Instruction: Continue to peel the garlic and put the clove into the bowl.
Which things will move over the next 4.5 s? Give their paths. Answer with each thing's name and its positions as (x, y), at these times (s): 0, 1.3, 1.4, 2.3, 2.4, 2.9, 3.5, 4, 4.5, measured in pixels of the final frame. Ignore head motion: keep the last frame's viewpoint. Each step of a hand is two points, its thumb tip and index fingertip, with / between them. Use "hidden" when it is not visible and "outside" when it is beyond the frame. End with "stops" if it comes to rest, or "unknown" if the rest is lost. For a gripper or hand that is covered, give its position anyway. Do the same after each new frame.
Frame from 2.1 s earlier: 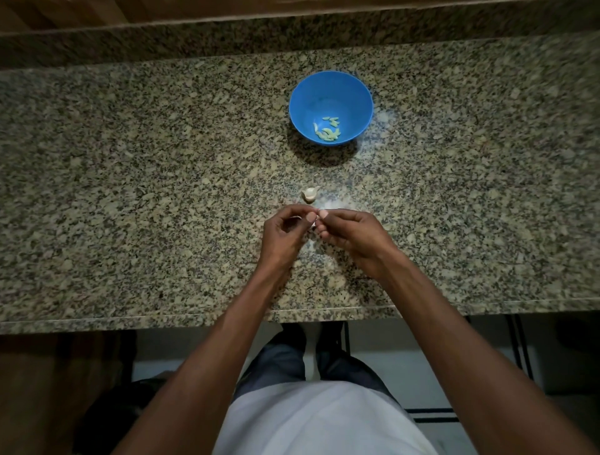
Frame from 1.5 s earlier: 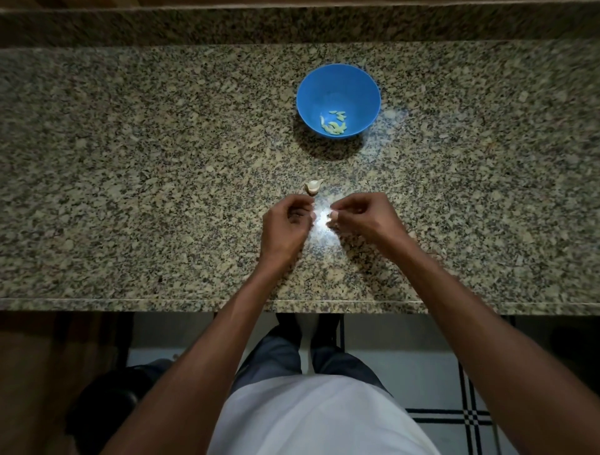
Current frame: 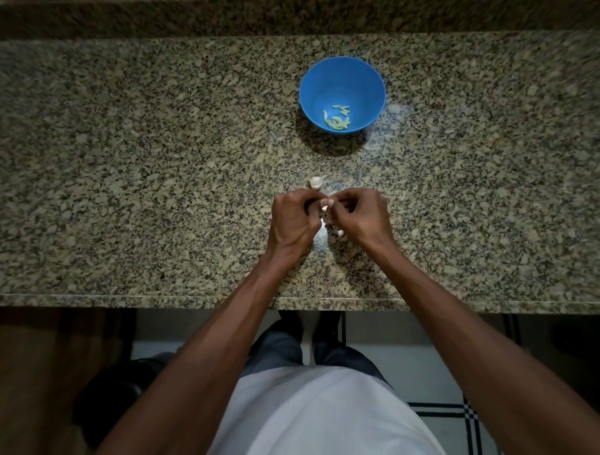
left hand: (317, 197)/(321, 192) (326, 205)/(325, 201) (326, 205)/(326, 202) (328, 195)/(325, 199) (330, 197)/(326, 201) (315, 198)/(318, 202) (316, 208)/(323, 204) (310, 204)/(312, 203) (330, 212)/(326, 207)
right hand: (328, 200)/(331, 200) (336, 210)/(332, 209) (336, 213)/(332, 210) (331, 202)/(330, 200) (332, 201)/(331, 200) (336, 201)/(334, 202) (332, 209)/(331, 214) (335, 208)/(335, 210) (333, 208)/(335, 202)

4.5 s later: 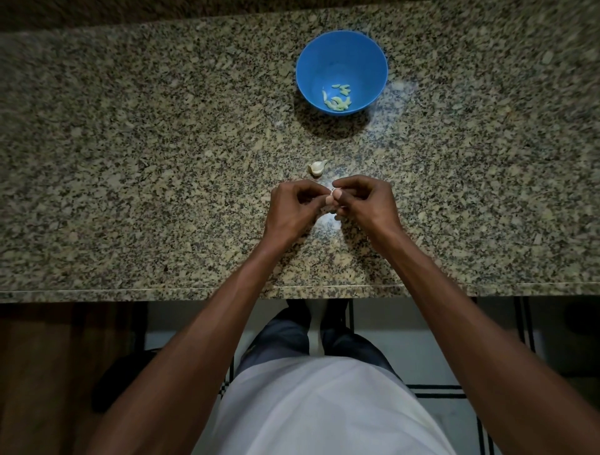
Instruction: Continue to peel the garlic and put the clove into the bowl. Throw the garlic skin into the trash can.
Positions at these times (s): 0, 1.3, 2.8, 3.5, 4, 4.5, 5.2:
small garlic clove: (333, 194) (350, 175) hidden hidden hidden hidden hidden
garlic skin scraps: hidden (308, 188) (73, 377) outside (120, 436) hidden hidden
left hand: (332, 198)/(328, 193) (303, 192)/(306, 179) (78, 382)/(71, 378) outside (125, 439)/(123, 437) (127, 411)/(133, 403) (49, 376)/(54, 367)
right hand: (335, 194)/(337, 187) (360, 176)/(352, 168) (74, 355)/(71, 352) outside (121, 422)/(125, 411) (135, 396)/(134, 390) (72, 348)/(71, 339)

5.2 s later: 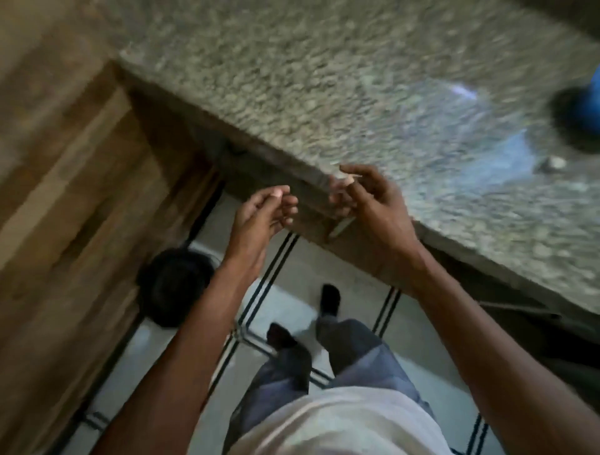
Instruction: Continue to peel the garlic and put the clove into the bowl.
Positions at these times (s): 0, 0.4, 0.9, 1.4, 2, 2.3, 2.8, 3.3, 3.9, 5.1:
partial garlic bulb: (555, 164) (555, 164) (555, 164) (560, 161) (593, 173) (593, 175) (574, 178) outside stops
small garlic clove: hidden hidden (558, 189) outside outside stops
small garlic clove: hidden hidden hidden hidden hidden hidden (558, 167) (578, 178) (568, 196) (591, 185)
left hand: (279, 196)/(288, 192) (516, 169)/(523, 168) (557, 175)/(550, 152) (575, 166)/(574, 157) (595, 171)/(589, 166) (589, 170)/(585, 168) (556, 161)/(554, 164) (578, 172)/(563, 163) (549, 182)/(542, 171) (590, 186)/(590, 178)
right hand: (347, 180)/(340, 173) outside (599, 191)/(596, 192) outside outside/(595, 163) outside/(594, 168) (586, 172)/(576, 169) (597, 170)/(587, 162) (572, 199)/(569, 197) (598, 186)/(583, 189)

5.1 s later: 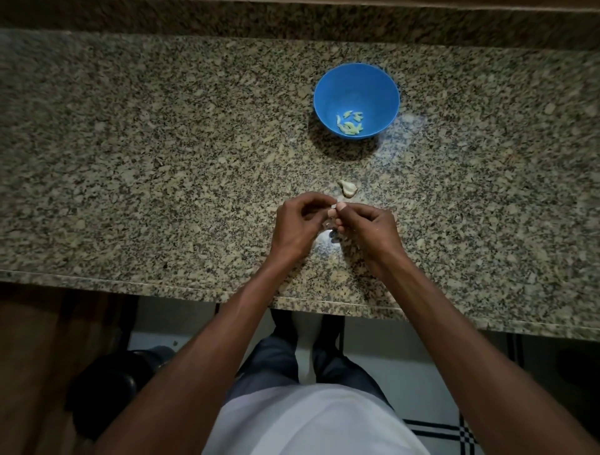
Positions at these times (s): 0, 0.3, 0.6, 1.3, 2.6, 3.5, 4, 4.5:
small garlic clove: (335, 207) (329, 209) (319, 208) (325, 209) (327, 211) (328, 208) (323, 208) (346, 201)
left hand: (331, 211)/(331, 202) (323, 208)/(326, 202) (312, 207)/(313, 205) (312, 215)/(313, 208) (323, 214)/(322, 206) (320, 212)/(321, 203) (314, 211)/(303, 187) (312, 208)/(310, 192)
right hand: (340, 206)/(334, 211) (333, 209)/(333, 208) (323, 210)/(324, 209) (331, 212)/(328, 210) (331, 213)/(327, 217) (333, 204)/(331, 197) (328, 205)/(327, 210) (348, 203)/(345, 206)

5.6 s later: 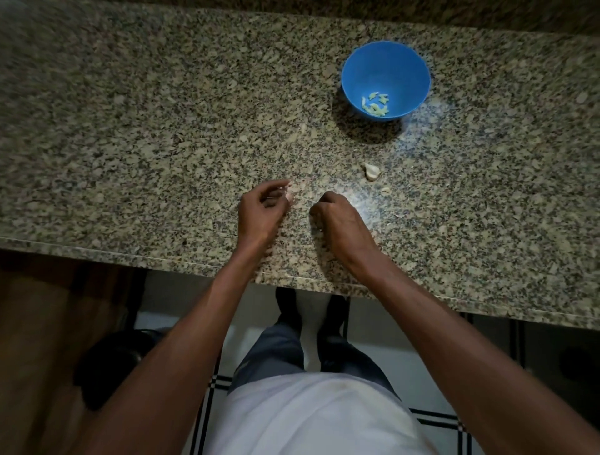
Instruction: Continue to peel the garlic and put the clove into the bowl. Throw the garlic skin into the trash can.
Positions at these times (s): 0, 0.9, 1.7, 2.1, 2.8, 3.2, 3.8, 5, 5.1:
garlic skin scraps: (290, 191) (286, 203) (41, 373) outside (70, 431) (102, 419) hidden hidden hidden
left hand: (289, 196)/(287, 181) (285, 206)/(283, 199) (42, 377)/(35, 373) outside (71, 435)/(71, 434) (104, 422)/(102, 421) (108, 402)/(110, 403) (52, 393)/(59, 380) (42, 371)/(47, 359)
right hand: (330, 222)/(320, 217) (312, 233)/(312, 232) (40, 355)/(38, 358) outside/(7, 428) (60, 410)/(61, 411) (94, 400)/(89, 402) (113, 386)/(110, 385) (43, 358)/(46, 356) (37, 338)/(38, 335)

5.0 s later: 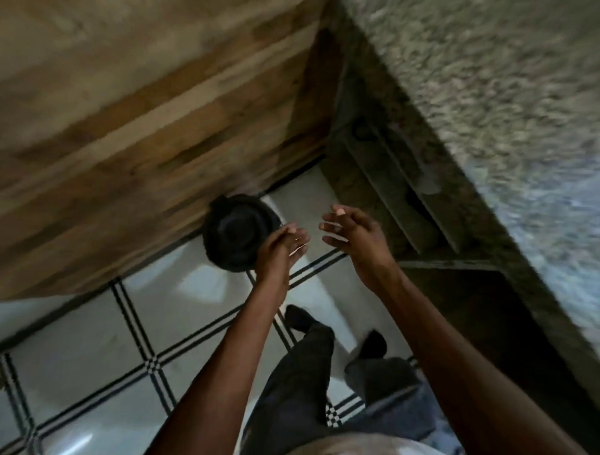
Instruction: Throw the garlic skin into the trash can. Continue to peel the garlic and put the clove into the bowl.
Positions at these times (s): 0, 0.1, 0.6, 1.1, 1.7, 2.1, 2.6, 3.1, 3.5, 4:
left hand: (294, 234)/(298, 227) (333, 222)/(339, 214) outside outside outside outside outside outside outside outside
right hand: (340, 212)/(331, 208) (398, 208)/(385, 201) outside outside outside outside outside outside outside outside

